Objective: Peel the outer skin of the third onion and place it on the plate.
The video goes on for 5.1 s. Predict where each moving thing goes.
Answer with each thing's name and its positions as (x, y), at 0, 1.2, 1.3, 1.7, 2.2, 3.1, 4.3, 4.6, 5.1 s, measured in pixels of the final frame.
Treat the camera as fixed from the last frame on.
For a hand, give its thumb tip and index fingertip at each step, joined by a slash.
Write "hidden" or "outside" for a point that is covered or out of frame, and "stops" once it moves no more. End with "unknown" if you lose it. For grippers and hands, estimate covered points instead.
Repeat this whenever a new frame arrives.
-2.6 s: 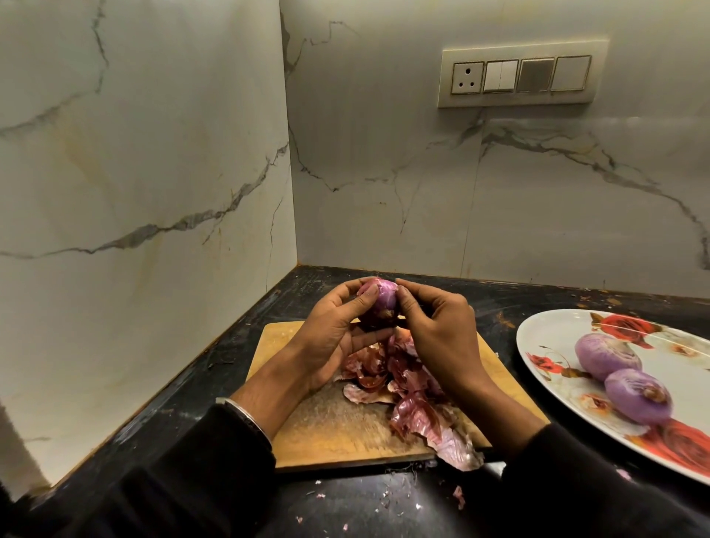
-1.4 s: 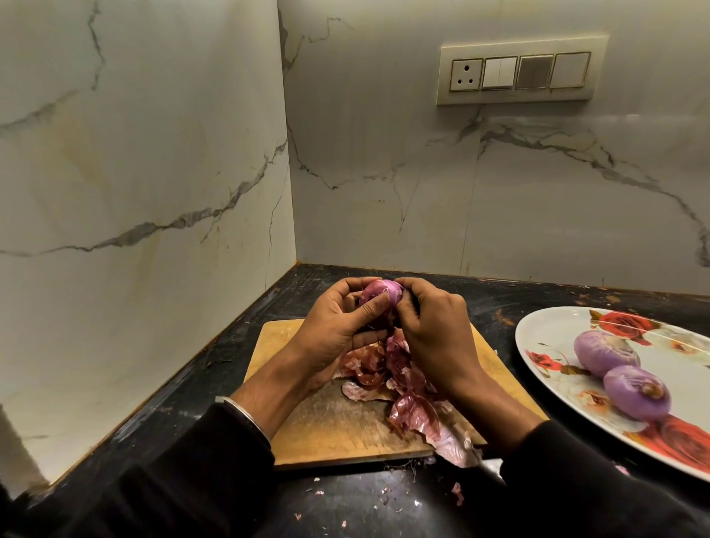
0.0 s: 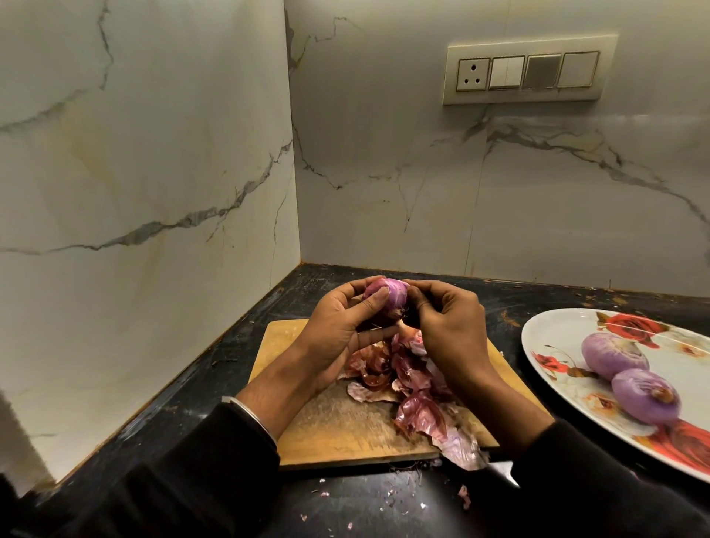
small red onion: (386, 297) (383, 296) (381, 296) (390, 301) (384, 294) (384, 301) (382, 293) (366, 297) (377, 298)
left hand: (385, 296)/(387, 286) (385, 299)/(391, 282) (385, 300)/(388, 282) (394, 308)/(393, 287) (378, 288)/(382, 285) (386, 296)/(389, 288) (374, 280)/(380, 270) (363, 271)/(367, 286) (374, 287)/(383, 290)
right hand: (412, 292)/(403, 281) (406, 285)/(404, 280) (404, 288)/(402, 282) (421, 289)/(418, 286) (403, 289)/(397, 287) (404, 283)/(402, 287) (427, 297)/(419, 284) (399, 289)/(393, 313) (390, 292)/(393, 277)

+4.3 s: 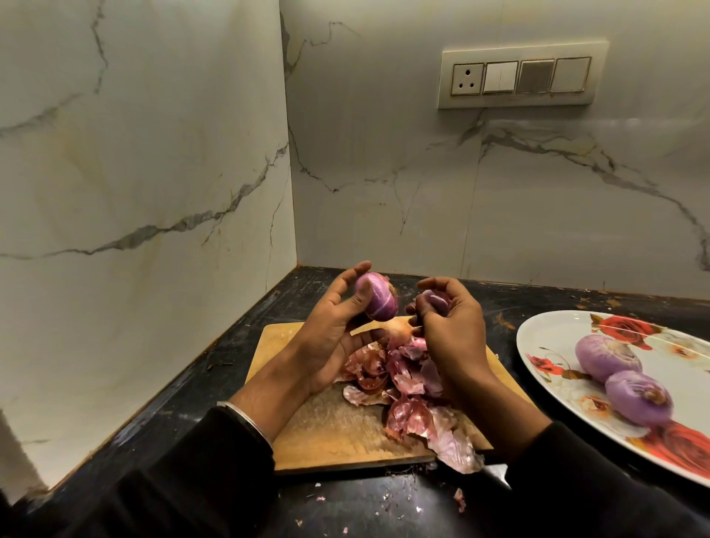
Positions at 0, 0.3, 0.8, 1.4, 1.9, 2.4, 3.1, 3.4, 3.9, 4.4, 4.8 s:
small red onion: (377, 296) (362, 300) (372, 301) (379, 298) (381, 302) (389, 305) (384, 307) (386, 308) stops
left hand: (369, 284)/(376, 273) (358, 274)/(363, 289) (370, 290)/(378, 294) (379, 294)/(382, 287) (386, 305)/(383, 291) (389, 306)/(387, 291) (388, 306)/(387, 293) (391, 309)/(390, 294) (390, 309)/(387, 290) (390, 309)/(395, 292) (383, 303)/(389, 284)
right hand: (422, 300)/(414, 287) (395, 292)/(389, 316) (386, 295)/(388, 280) (401, 291)/(398, 275) (400, 298)/(400, 279) (413, 290)/(406, 281) (405, 294)/(403, 280) (407, 293)/(403, 286) (407, 292)/(400, 286) (421, 286)/(412, 293) (438, 286)/(424, 288)

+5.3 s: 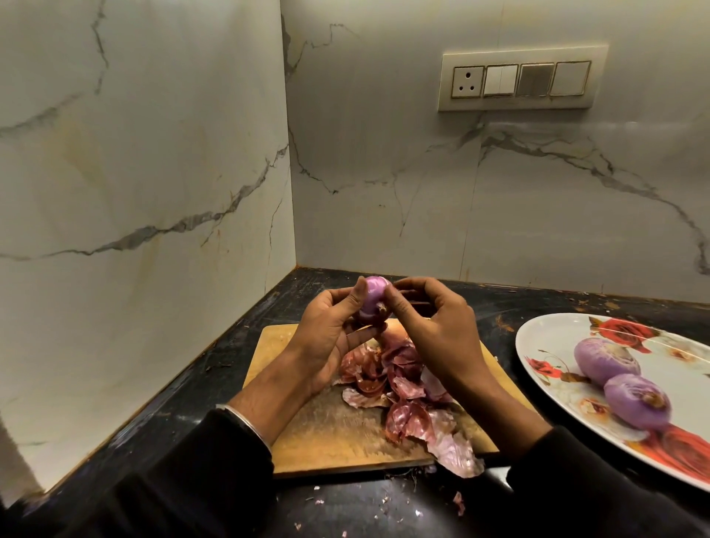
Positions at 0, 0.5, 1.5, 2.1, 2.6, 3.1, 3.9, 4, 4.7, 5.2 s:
small red onion: (374, 298) (379, 304) (389, 309) (387, 310) (377, 298) (370, 292) (381, 302) stops
left hand: (363, 282)/(366, 292) (382, 300)/(379, 293) (383, 301)/(389, 295) (375, 297)/(389, 296) (356, 284)/(383, 285) (354, 281)/(371, 286) (381, 304)/(372, 287) (382, 304)/(373, 286) (379, 300)/(377, 283) (383, 305)/(380, 286)
right hand: (391, 292)/(393, 286) (396, 303)/(396, 292) (423, 286)/(412, 294) (418, 284)/(404, 291) (439, 287)/(423, 291) (398, 290)/(390, 292) (403, 297)/(386, 282) (403, 298)/(387, 283) (403, 292)/(388, 282) (410, 295)/(403, 292)

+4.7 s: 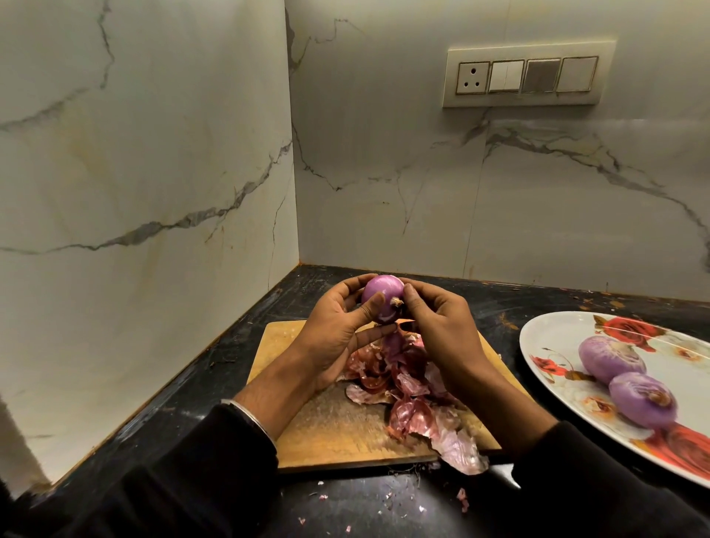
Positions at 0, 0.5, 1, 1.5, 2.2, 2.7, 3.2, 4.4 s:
left hand: (383, 297)/(381, 280) (388, 302)/(384, 283) (388, 301)/(384, 281) (386, 302)/(383, 281) (374, 290)/(385, 278) (381, 294)/(384, 279) (371, 287)/(381, 276) (387, 298)/(392, 283)
right hand: (408, 289)/(392, 279) (414, 291)/(407, 289) (417, 288)/(411, 285) (415, 287)/(413, 294) (424, 275)/(423, 285) (412, 284)/(407, 291) (411, 279)/(405, 282) (411, 287)/(403, 291)

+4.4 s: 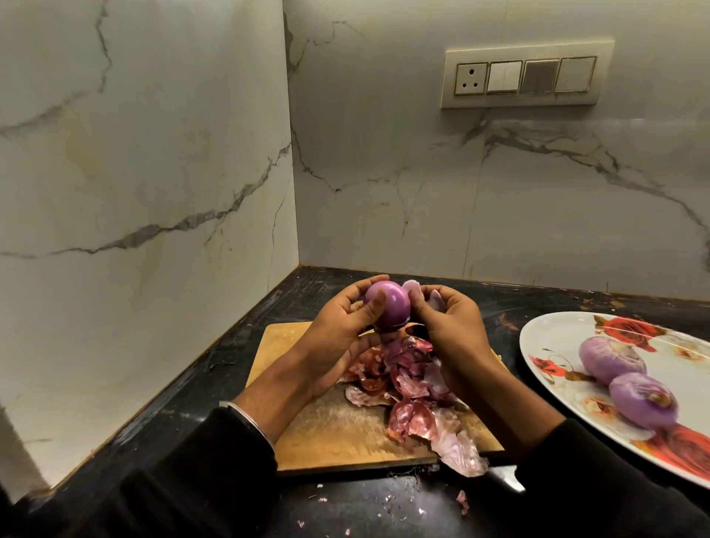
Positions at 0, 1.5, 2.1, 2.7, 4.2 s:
small red onion: (387, 305) (374, 299) (375, 301) (372, 299) (378, 306)
left hand: (386, 299)/(391, 284) (365, 282)/(372, 283) (373, 286)/(375, 289) (364, 278)/(371, 287) (378, 290)/(376, 289)
right hand: (410, 288)/(403, 292) (391, 295)/(389, 282) (398, 291)/(395, 279) (396, 300)/(392, 279) (402, 296)/(391, 299)

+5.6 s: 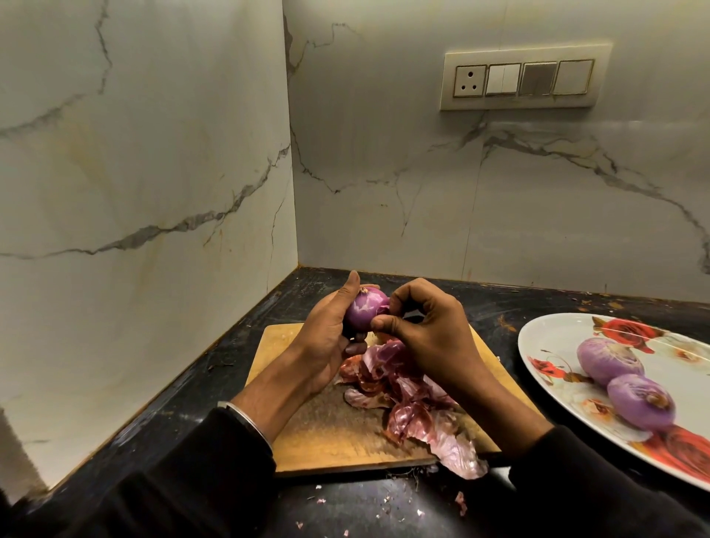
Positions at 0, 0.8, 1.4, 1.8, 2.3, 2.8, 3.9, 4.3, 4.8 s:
small red onion: (367, 308) (361, 298) (369, 301) (370, 295) (374, 300) (365, 294) (372, 295) (358, 291) (355, 296)
left hand: (354, 274)/(379, 295) (345, 278)/(370, 284) (368, 286)/(379, 280) (382, 285)/(379, 281) (390, 288)/(382, 285) (354, 275)/(374, 283) (361, 279)/(380, 277) (360, 280)/(356, 269) (354, 269)/(356, 280)
right hand: (373, 322)/(388, 308) (393, 297)/(394, 300) (400, 304)/(396, 286) (383, 315)/(385, 287) (385, 313)/(390, 307) (394, 320)/(391, 323) (391, 294)/(391, 314) (399, 290)/(402, 318) (365, 326)/(380, 314)

